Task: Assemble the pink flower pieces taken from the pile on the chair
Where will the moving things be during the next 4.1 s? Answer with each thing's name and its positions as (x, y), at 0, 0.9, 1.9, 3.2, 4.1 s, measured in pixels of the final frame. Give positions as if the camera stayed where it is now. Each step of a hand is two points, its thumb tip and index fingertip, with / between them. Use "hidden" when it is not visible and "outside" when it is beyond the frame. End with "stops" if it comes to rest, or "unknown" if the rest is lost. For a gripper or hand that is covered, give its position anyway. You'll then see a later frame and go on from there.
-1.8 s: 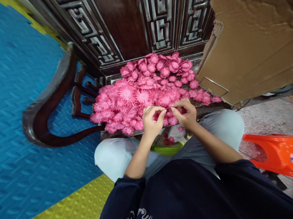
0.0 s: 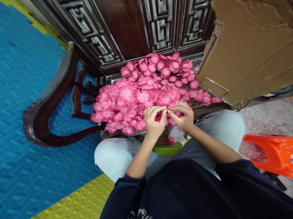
left hand: (165, 110)/(166, 109) (167, 110)/(168, 106) (162, 108)/(163, 109) (165, 109)/(166, 108) (162, 109)/(159, 106)
right hand: (169, 111)/(167, 111) (169, 108)/(170, 111) (171, 105)/(165, 111) (168, 110)/(167, 109) (173, 106)/(173, 108)

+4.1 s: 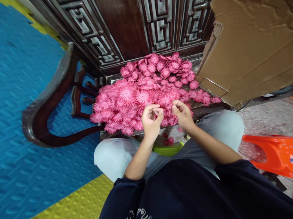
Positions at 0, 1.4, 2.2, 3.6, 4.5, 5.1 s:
pink flower piece: (168, 110) (164, 109) (164, 110) (165, 110) (170, 104) (169, 109)
small stack of pink flower pieces: hidden hidden hidden hidden (148, 113) (157, 115)
left hand: (162, 110)/(158, 107) (163, 110)/(164, 111) (163, 110)/(163, 112) (162, 109)/(163, 111) (155, 107)/(156, 107) (165, 111)/(166, 110)
right hand: (172, 106)/(173, 109) (165, 110)/(165, 112) (164, 111)/(165, 113) (167, 110)/(168, 112) (175, 104)/(179, 107) (169, 109)/(172, 110)

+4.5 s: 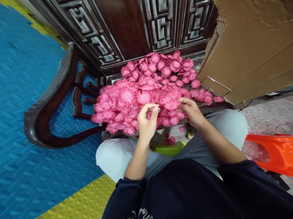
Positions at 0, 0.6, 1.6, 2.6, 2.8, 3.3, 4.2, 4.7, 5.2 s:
pink flower piece: (172, 105) (171, 109) (170, 109) (181, 92) (216, 72) (241, 67) (174, 113) (170, 114) (170, 112)
small stack of pink flower pieces: (150, 113) (159, 116) (162, 117) (156, 114) (183, 105) (209, 97) hidden hidden hidden
left hand: (157, 107)/(158, 107) (168, 111)/(169, 110) (168, 112)/(170, 110) (164, 107)/(164, 110) (188, 101)/(186, 104) (205, 99)/(209, 97) (175, 115)/(173, 114) (169, 116)/(170, 117) (169, 112)/(171, 114)
right hand: (178, 105)/(182, 108) (172, 109)/(174, 110) (170, 109)/(172, 111) (186, 94)/(187, 98) (218, 77)/(213, 83) (248, 71)/(234, 77) (174, 112)/(176, 115) (172, 113)/(172, 114) (173, 113)/(173, 113)

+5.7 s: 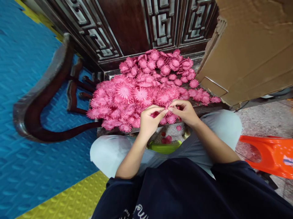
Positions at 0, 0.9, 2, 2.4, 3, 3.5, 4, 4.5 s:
left hand: (168, 111)/(167, 111) (160, 107)/(160, 111) (152, 109)/(152, 111) (160, 107)/(160, 108) (163, 108)/(162, 108) (163, 108)/(163, 106) (163, 108)/(161, 109) (163, 109)/(161, 108)

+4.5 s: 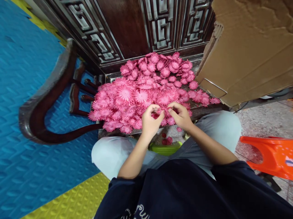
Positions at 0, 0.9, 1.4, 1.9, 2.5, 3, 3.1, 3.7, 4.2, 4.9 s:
left hand: (163, 111)/(161, 110) (155, 108)/(154, 110) (155, 110)/(155, 111) (158, 112)/(160, 109) (159, 110)/(160, 110) (162, 110)/(162, 114) (163, 110)/(162, 116) (163, 114)/(161, 122) (156, 109)/(153, 117) (167, 115)/(165, 123)
right hand: (168, 109)/(167, 112) (168, 110)/(166, 112) (168, 109)/(166, 111) (158, 120)/(161, 109) (163, 111)/(164, 112) (167, 107)/(169, 109) (167, 108)/(169, 109) (169, 108)/(171, 112) (165, 111)/(166, 114) (170, 107)/(172, 111)

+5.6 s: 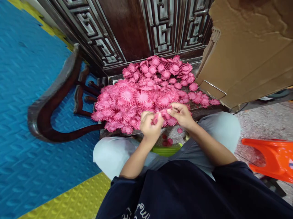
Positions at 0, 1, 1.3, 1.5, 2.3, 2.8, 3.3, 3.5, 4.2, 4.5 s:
pink flower piece: (164, 113) (165, 110) (164, 110) (162, 110) (166, 111) (166, 110) (167, 111) (168, 110) (170, 110) (168, 111)
left hand: (159, 113)/(157, 123) (164, 110)/(159, 115) (162, 109)/(159, 115) (160, 108)/(159, 114) (166, 111)/(165, 118) (166, 111)/(165, 118) (167, 112)/(165, 118) (168, 112)/(167, 118) (170, 114)/(168, 122) (169, 116)/(167, 125)
right hand: (165, 111)/(174, 115) (167, 108)/(174, 113) (164, 112)/(165, 107) (162, 113)/(164, 109) (166, 109)/(173, 115) (167, 107)/(171, 113) (166, 108)/(170, 111) (167, 107)/(171, 110) (170, 104)/(177, 110) (168, 105)/(178, 112)

